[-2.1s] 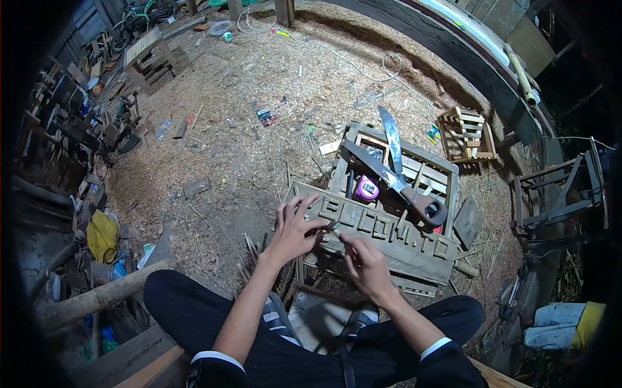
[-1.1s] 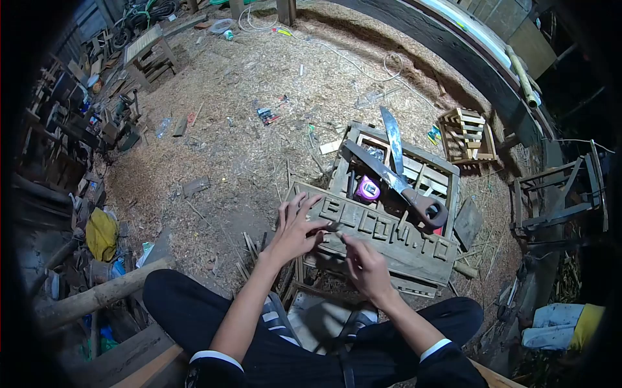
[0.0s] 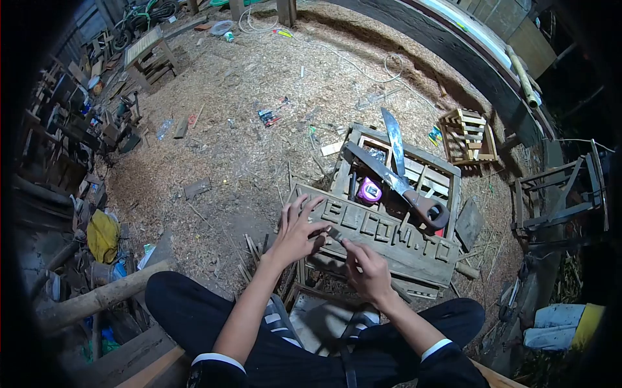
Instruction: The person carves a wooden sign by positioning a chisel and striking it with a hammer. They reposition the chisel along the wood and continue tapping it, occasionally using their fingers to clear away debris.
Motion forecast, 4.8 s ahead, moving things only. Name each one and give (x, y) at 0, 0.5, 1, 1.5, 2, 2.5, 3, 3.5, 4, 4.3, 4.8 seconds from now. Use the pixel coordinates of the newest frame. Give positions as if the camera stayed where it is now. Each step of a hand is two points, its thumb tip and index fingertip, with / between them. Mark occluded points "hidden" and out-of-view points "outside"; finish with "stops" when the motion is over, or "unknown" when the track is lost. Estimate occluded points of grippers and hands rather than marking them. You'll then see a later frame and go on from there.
small hammer with wooden handle: (339, 238) (344, 236) (345, 239) (338, 242) (339, 238) (342, 237) (342, 236) (342, 235) (344, 236) (340, 236) (349, 230)
right hand: (349, 255)/(342, 239) (348, 260)/(347, 237) (352, 255)/(347, 237) (347, 259)/(341, 240) (350, 254)/(344, 238) (347, 259)/(345, 237) (347, 258)/(344, 237) (348, 259)/(345, 236) (350, 257)/(347, 238) (351, 255)/(346, 237) (359, 250)/(357, 230)

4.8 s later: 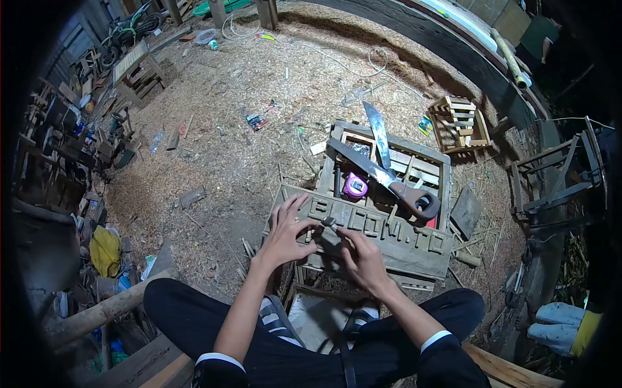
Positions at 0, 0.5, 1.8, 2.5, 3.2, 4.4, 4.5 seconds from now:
small hammer with wooden handle: (334, 227) (343, 219) (328, 227) (325, 230) (322, 227) stops
left hand: (311, 243)/(316, 223) (324, 234)/(313, 219) (321, 230)/(293, 205) stops
right hand: (346, 246)/(341, 227) (351, 239)/(352, 217) (341, 245)/(334, 228) (338, 248)/(333, 231) (338, 244)/(331, 226) stops

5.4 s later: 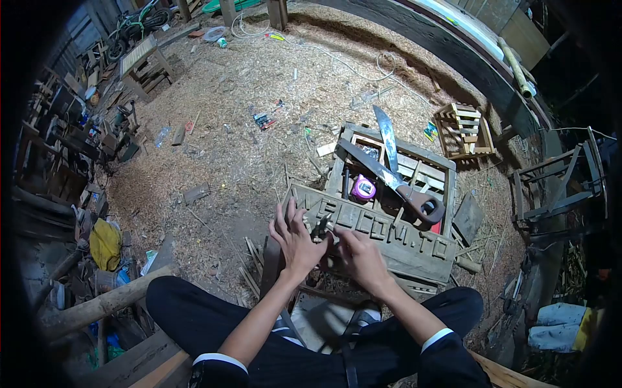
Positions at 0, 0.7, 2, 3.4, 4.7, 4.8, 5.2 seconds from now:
left hand: (328, 231)/(302, 205) (329, 231)/(302, 206) (326, 233)/(302, 207) (322, 247)/(299, 206) stops

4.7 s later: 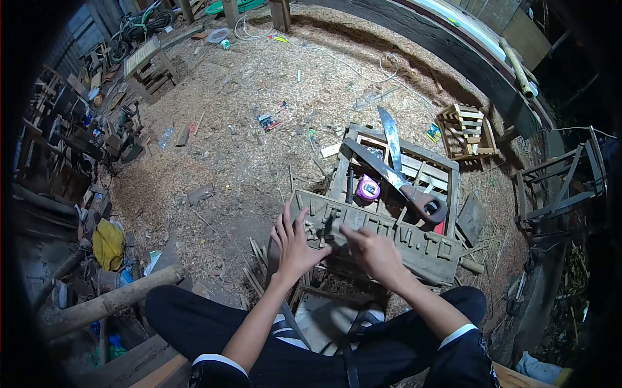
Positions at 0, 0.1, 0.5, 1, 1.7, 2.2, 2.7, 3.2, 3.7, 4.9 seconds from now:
right hand: (353, 240)/(343, 222) (355, 241)/(345, 224) (356, 233)/(347, 216) (353, 241)/(343, 225) (353, 237)/(343, 225) (351, 241)/(343, 226) (353, 242)/(345, 221) (353, 254)/(344, 236) (358, 245)/(348, 224) (356, 232)/(347, 216)

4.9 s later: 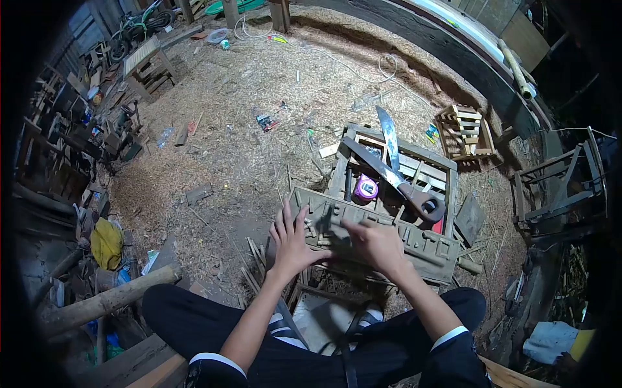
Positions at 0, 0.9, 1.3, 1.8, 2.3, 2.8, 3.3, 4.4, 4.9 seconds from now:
small hammer with wooden handle: (336, 220) (336, 224) (337, 222) (340, 224) (346, 231) (346, 234) (343, 211) (342, 212) (335, 226)
right hand: (354, 230)/(345, 213) (354, 230)/(345, 219) (355, 230)/(349, 221) (353, 232)/(351, 224) (358, 249)/(354, 228) (355, 254)/(352, 232) (359, 233)/(349, 218) (359, 230)/(348, 214) (359, 239)/(344, 221)

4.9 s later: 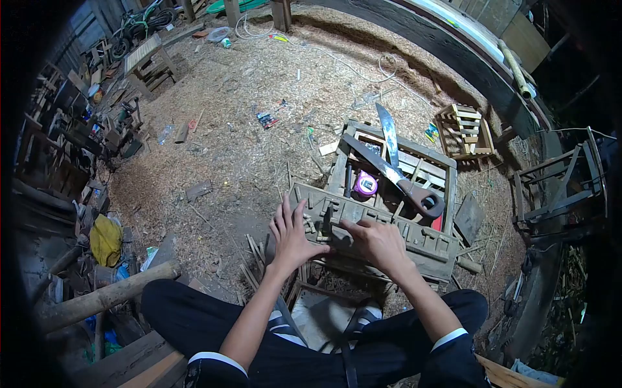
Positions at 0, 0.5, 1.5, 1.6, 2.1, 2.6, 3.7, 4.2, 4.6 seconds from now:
small hammer with wooden handle: (334, 221) (342, 211) (336, 219) (341, 207) (336, 221) (337, 210) (342, 205) (334, 225) (336, 211)
right hand: (359, 234)/(344, 216) (358, 234)/(349, 217) (353, 234)/(344, 216) (358, 225)/(349, 205) (348, 232)/(343, 218) (350, 217)/(348, 211) (353, 222)/(351, 210) (349, 228)/(345, 219) (349, 227)/(346, 220)

